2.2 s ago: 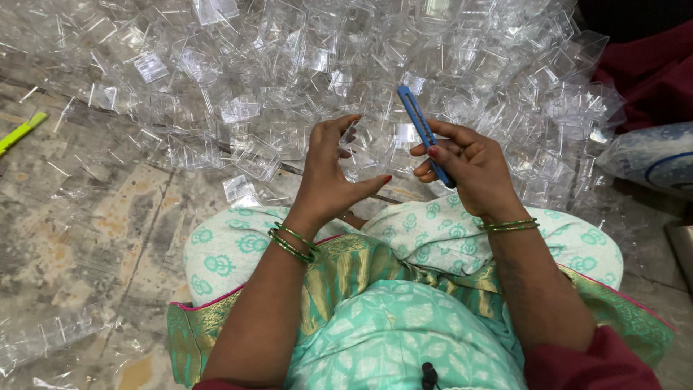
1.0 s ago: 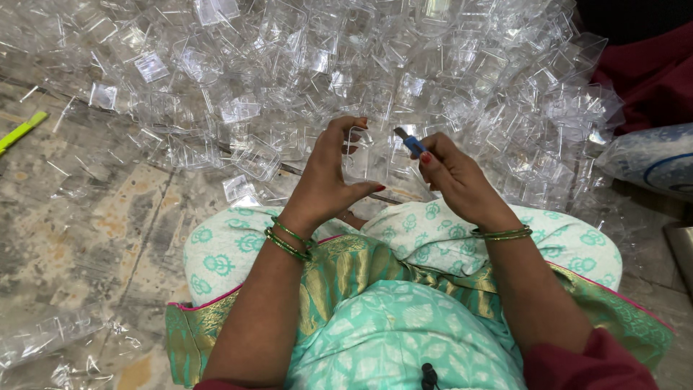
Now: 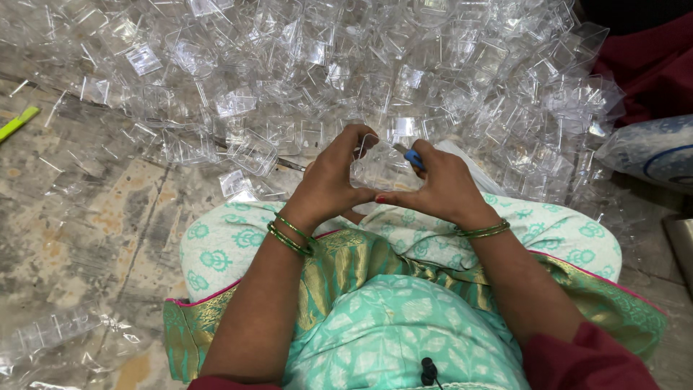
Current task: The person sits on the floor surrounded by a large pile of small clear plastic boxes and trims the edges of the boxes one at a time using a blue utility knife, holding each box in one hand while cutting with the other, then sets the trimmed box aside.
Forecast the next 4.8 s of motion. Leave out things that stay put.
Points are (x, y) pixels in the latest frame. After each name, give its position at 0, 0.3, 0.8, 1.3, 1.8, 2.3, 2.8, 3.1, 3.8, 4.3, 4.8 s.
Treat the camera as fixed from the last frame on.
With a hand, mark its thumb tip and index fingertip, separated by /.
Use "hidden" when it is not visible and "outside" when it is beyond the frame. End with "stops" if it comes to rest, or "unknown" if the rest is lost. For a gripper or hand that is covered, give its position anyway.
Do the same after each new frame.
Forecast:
blue utility knife: (416, 160) (400, 178) (413, 158) (403, 168) (410, 163) (410, 164) (419, 154) (423, 153) outside outside outside
small clear plastic box: (375, 166) (369, 157) (374, 147) (375, 142) (376, 142) (373, 145) (373, 143) (381, 147) outside outside outside
left hand: (378, 196)/(371, 139) (377, 184)/(362, 132) (377, 171)/(364, 119) (378, 169)/(367, 119) (382, 165)/(365, 121) (386, 171)/(355, 121) (379, 167)/(359, 123) (387, 173)/(370, 122) (417, 202)/(417, 166) (406, 259)/(409, 217) (414, 288)/(406, 227)
right hand: (380, 203)/(416, 168) (379, 185)/(401, 185) (382, 181)/(416, 173) (382, 167)/(400, 183) (381, 173)/(412, 181) (391, 164)/(407, 177) (391, 169)/(405, 160) (388, 168)/(402, 137) outside outside outside

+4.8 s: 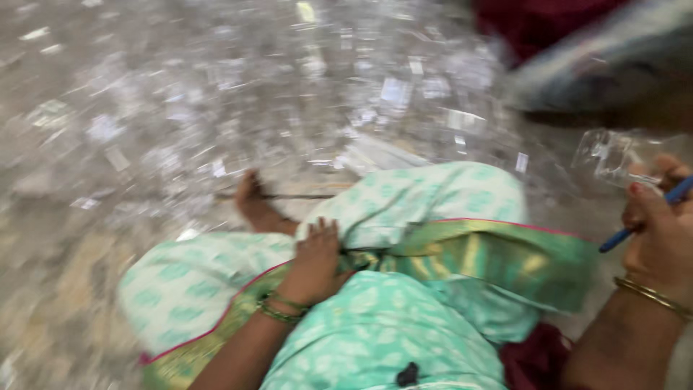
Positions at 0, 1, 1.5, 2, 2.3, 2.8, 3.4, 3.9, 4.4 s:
blue utility knife: (655, 210) (328, 233) outside (588, 333) outside (622, 300) (315, 128) (305, 138) (298, 167)
small clear plastic box: (612, 158) (278, 254) (440, 293) (528, 303) (640, 316) (590, 285) hidden hidden hidden
small clear plastic box: hidden hidden hidden hidden hidden hidden hidden (271, 159) (266, 177)
left hand: (354, 274)/(332, 221) (225, 294)/(181, 247) (438, 317)/(450, 246) (524, 349)/(534, 249) (491, 332)/(499, 238) (373, 256)/(357, 192) (241, 160)/(220, 150) (277, 180)/(244, 146) (280, 191)/(279, 170)
right hand: (632, 188)/(659, 166) (308, 259)/(300, 228) outside (542, 356)/(580, 285) (640, 338)/(685, 306) (570, 301)/(626, 285) (294, 146)/(314, 128) (285, 148)/(285, 129) (278, 177)/(269, 170)

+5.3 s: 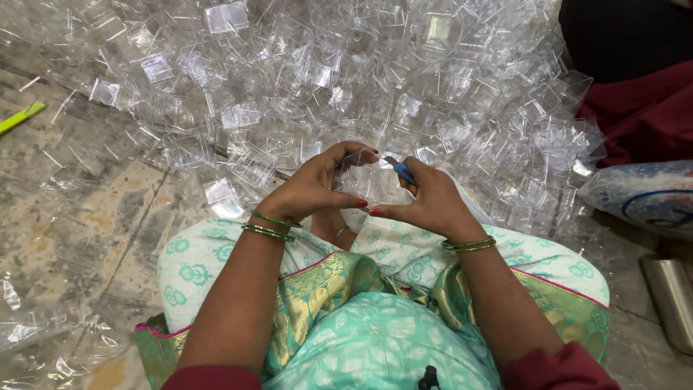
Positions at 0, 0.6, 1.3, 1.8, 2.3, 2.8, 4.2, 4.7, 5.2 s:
blue utility knife: (404, 172) (399, 179) (389, 183) (396, 182) (397, 181) (396, 182) (393, 183) (403, 176) (402, 179)
small clear plastic box: (365, 182) (357, 160) (366, 161) (361, 166) (362, 167) (364, 161) (369, 163) (369, 163) (371, 170)
left hand: (361, 207)/(372, 151) (370, 183)/(357, 135) (376, 180)/(350, 131) (372, 193)/(350, 142) (361, 186)/(346, 137) (360, 177)/(351, 135) (370, 175)/(357, 137) (365, 183)/(352, 139) (375, 196)/(362, 148)
right hand: (374, 216)/(409, 188) (378, 184)/(404, 193) (375, 177)/(384, 198) (370, 190)/(398, 198) (360, 196)/(399, 199) (362, 191)/(397, 201) (364, 190)/(397, 200) (374, 178)/(390, 185) (376, 179)/(381, 179)

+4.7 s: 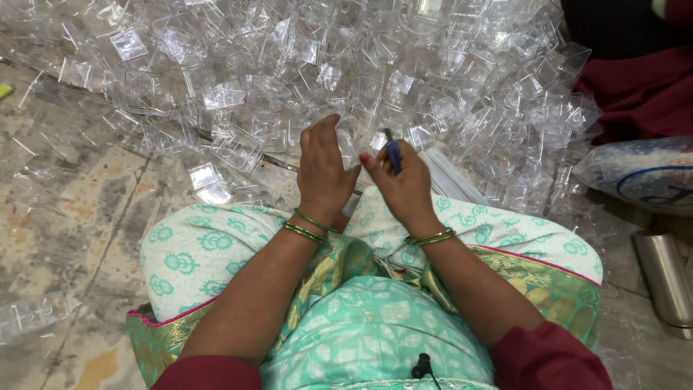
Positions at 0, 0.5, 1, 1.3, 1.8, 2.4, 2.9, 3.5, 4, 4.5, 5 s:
blue utility knife: (394, 156) (394, 159) (395, 166) (396, 167) (393, 158) (373, 186) (386, 168) (413, 171) (407, 150) (397, 160) (400, 156)
small clear plastic box: (358, 143) (361, 150) (352, 177) (345, 181) (340, 167) (346, 184) (346, 176) (353, 169) (342, 146) (345, 157) (344, 149)
left hand: (356, 164)/(340, 117) (366, 178)/(351, 127) (355, 170)/(345, 156) (354, 152)/(351, 171) (341, 130)/(343, 160) (347, 141)/(348, 176) (341, 131)/(352, 161) (350, 161)/(365, 159) (352, 173)/(345, 121) (350, 184)/(352, 131) (353, 180)/(347, 129)
right hand: (364, 158)/(381, 166) (366, 159)/(372, 159) (372, 163)/(368, 165) (380, 159)/(374, 160) (369, 179)/(378, 163) (348, 215)/(381, 198) (358, 202)/(377, 180) (386, 192)/(383, 180) (374, 189)/(403, 164) (364, 189)/(407, 181) (373, 162)/(379, 164)

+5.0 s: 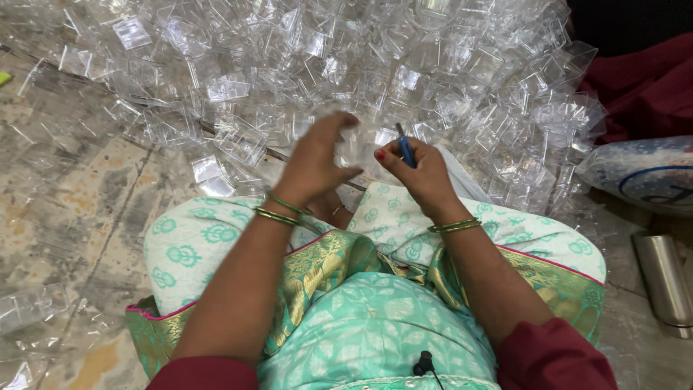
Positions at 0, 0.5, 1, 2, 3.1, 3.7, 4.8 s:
blue utility knife: (407, 152) (377, 183) (471, 118) (415, 133) (389, 148) (371, 160) (379, 155)
small clear plastic box: (352, 144) (308, 114) (322, 116) (344, 143) (357, 125) (344, 137) (355, 123)
left hand: (360, 175)/(355, 123) (323, 132)/(295, 85) (334, 135)/(309, 96) (350, 174)/(356, 116) (360, 150)/(354, 96) (357, 161)/(334, 103) (357, 145)/(343, 99)
right hand: (380, 157)/(386, 160) (350, 187)/(358, 177) (447, 97)/(464, 88) (387, 170)/(404, 139) (358, 154)/(389, 163) (354, 153)/(366, 170) (360, 149)/(374, 175)

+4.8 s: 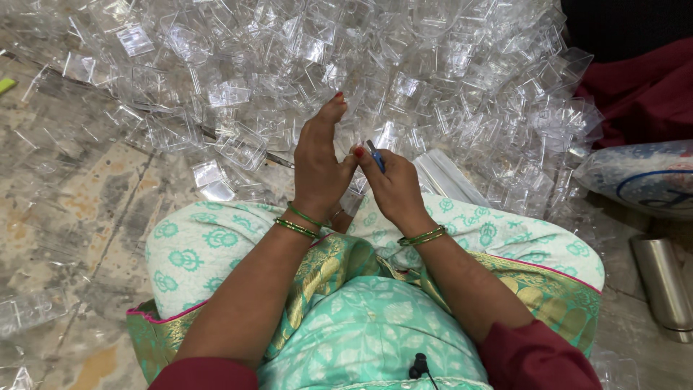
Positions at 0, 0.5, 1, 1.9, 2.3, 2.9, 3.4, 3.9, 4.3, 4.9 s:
blue utility knife: (378, 159) (378, 159) (410, 148) (408, 146) (405, 150) (403, 143) (408, 157) (406, 157) (396, 150) (362, 97)
small clear plastic box: (354, 128) (353, 128) (367, 136) (358, 144) (366, 140) (371, 149) (371, 152) (366, 152) (368, 153) hidden
left hand: (357, 150)/(342, 104) (354, 149)/(343, 104) (356, 166)/(362, 119) (349, 159)/(336, 133) (349, 150)/(349, 140) (347, 144)/(352, 137) (294, 106)/(280, 102) (314, 119)/(303, 122) (289, 105)/(285, 106) (297, 113)/(270, 91)
right hand: (359, 154)/(373, 179) (359, 153)/(376, 179) (386, 139)/(384, 142) (380, 144)/(384, 142) (379, 143)/(389, 119) (375, 144)/(378, 146) (388, 140)/(382, 147) (384, 147)/(376, 143) (369, 166)/(385, 146) (334, 88)/(330, 54)

